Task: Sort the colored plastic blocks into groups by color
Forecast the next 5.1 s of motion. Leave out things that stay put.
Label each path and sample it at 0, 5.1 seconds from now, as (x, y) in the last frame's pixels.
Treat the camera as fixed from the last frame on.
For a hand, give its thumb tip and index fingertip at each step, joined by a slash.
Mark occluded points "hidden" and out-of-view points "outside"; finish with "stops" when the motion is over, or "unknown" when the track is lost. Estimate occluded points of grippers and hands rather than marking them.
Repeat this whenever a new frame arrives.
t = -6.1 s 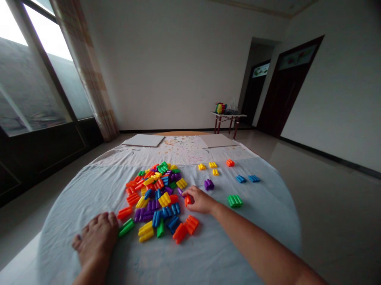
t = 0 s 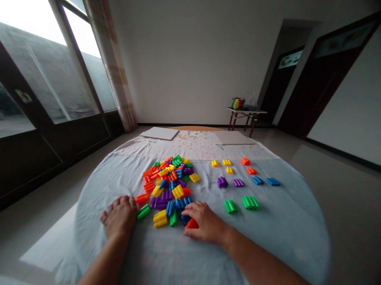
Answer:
orange ridged block: (192, 226) (257, 160)
right hand: (186, 233)/(182, 216) (257, 164)/(254, 161)

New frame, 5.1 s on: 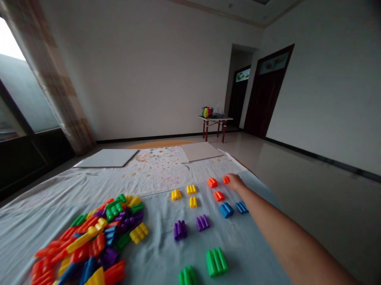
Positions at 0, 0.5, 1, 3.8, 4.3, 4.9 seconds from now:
yellow ridged block: (139, 233) (139, 233) (139, 233) hidden (147, 264) (156, 236)
right hand: (228, 184)/(224, 180) (230, 181)/(224, 175) (176, 224)/(168, 217) unknown

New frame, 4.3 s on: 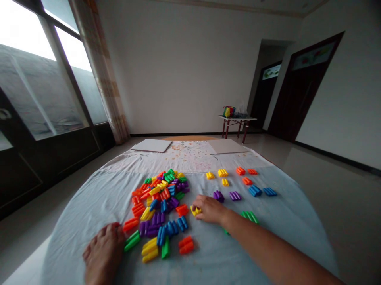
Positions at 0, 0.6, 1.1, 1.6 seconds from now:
yellow ridged block: (196, 210) (199, 195) (222, 171) (222, 172)
right hand: (197, 216)/(193, 209) (205, 199)/(195, 192) (227, 171)/(221, 168) (227, 174)/(223, 168)

